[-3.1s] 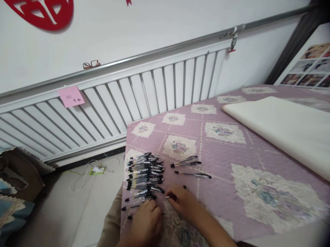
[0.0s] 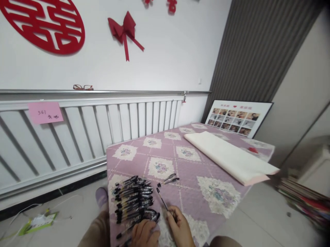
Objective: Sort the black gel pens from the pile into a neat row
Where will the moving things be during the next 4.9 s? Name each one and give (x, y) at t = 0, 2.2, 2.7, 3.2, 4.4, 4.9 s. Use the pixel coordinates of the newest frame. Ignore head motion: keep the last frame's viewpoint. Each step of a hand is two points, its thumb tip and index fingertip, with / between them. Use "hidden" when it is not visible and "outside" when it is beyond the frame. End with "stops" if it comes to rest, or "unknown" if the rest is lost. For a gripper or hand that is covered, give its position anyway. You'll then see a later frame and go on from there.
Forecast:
black gel pen: (164, 203) hidden hidden (154, 231) (149, 235) (150, 237)
right hand: (166, 211)/(166, 214) (220, 195)/(217, 191) (222, 192)/(214, 189) (155, 228)/(156, 231) (167, 211)/(168, 208) (165, 211)/(163, 205)

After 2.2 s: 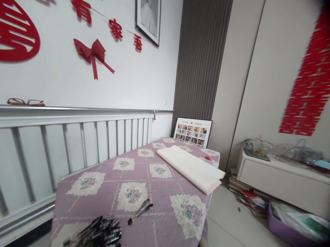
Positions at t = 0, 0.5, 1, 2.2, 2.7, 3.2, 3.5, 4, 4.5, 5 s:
right hand: (187, 212)/(184, 208) (187, 209)/(181, 207) outside outside outside outside outside outside outside outside

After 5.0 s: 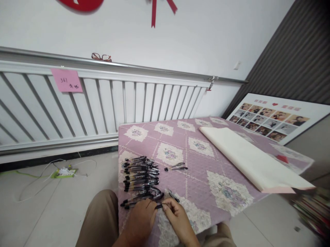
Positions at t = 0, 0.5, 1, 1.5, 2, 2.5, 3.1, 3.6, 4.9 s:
black gel pen: (155, 207) (155, 208) (155, 208) (155, 208) (156, 208) (151, 211) (145, 214) (147, 213) (147, 209)
left hand: (153, 209)/(156, 209) (153, 210)/(157, 209) (153, 210)/(156, 211) (153, 210)/(157, 209) (153, 209)/(160, 203) (156, 213)/(158, 210) (155, 213)/(157, 216) (156, 213)/(157, 211) (153, 209)/(156, 208)
right hand: (163, 203)/(163, 207) (163, 204)/(162, 205) (162, 206)/(162, 206) (164, 203)/(164, 206) (171, 200)/(170, 201) (160, 209)/(159, 209) (170, 201)/(169, 201) (164, 206)/(161, 205) (175, 208)/(170, 201)

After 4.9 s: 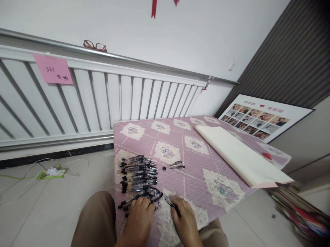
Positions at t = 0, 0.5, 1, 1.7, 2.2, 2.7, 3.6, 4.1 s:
black gel pen: (146, 209) (156, 200) (157, 200) (157, 200) (157, 200) hidden hidden hidden
black gel pen: (175, 167) (175, 167) (172, 170) (171, 176) (171, 203) (155, 221) (153, 222) (150, 222)
left hand: (152, 209)/(155, 208) (153, 208)/(156, 207) (154, 206)/(157, 209) (152, 209)/(157, 208) (153, 220)/(161, 217) (150, 221)/(156, 216) (152, 223)/(154, 222) (150, 222)/(154, 221)
right hand: (174, 207)/(169, 200) (180, 185)/(179, 177) (177, 174)/(176, 169) (177, 179)/(174, 175) (175, 208)/(172, 204) (168, 212)/(164, 208) (163, 216)/(162, 218) (173, 211)/(173, 210)

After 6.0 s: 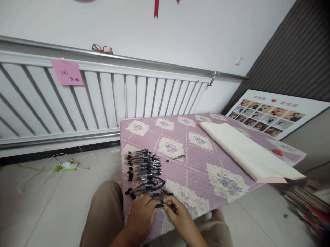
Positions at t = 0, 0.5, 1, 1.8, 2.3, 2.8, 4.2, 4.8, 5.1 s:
black gel pen: (153, 207) (153, 206) (153, 206) (153, 205) (153, 199) stops
black gel pen: (176, 158) (176, 158) (176, 158) (176, 158) (176, 158) (176, 158) (184, 172) (155, 209) (154, 207)
left hand: (154, 207)/(157, 206) (153, 206)/(157, 206) (153, 207)/(157, 206) (152, 206)/(156, 206) (151, 200)/(153, 200) (149, 199)/(153, 195) unknown
right hand: (165, 204)/(163, 204) (164, 205)/(163, 205) (164, 205)/(163, 203) (169, 205)/(166, 205) (169, 205)/(167, 207) (168, 198)/(168, 202) (185, 180)/(184, 180) (163, 205)/(161, 201) (160, 203)/(158, 204)

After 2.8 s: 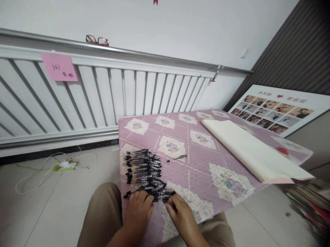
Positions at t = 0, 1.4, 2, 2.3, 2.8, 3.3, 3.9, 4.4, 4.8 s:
black gel pen: (177, 158) (186, 173) (155, 215) (153, 213) (153, 212) (154, 213) (154, 216) (154, 211) (154, 213)
right hand: (169, 202)/(169, 207) (187, 182)/(186, 182) (164, 211)/(161, 206) (160, 208)/(158, 209) (159, 207)/(159, 209) (161, 207)/(161, 208) (159, 205)/(163, 215) (161, 209)/(162, 209) (161, 208)/(161, 213)

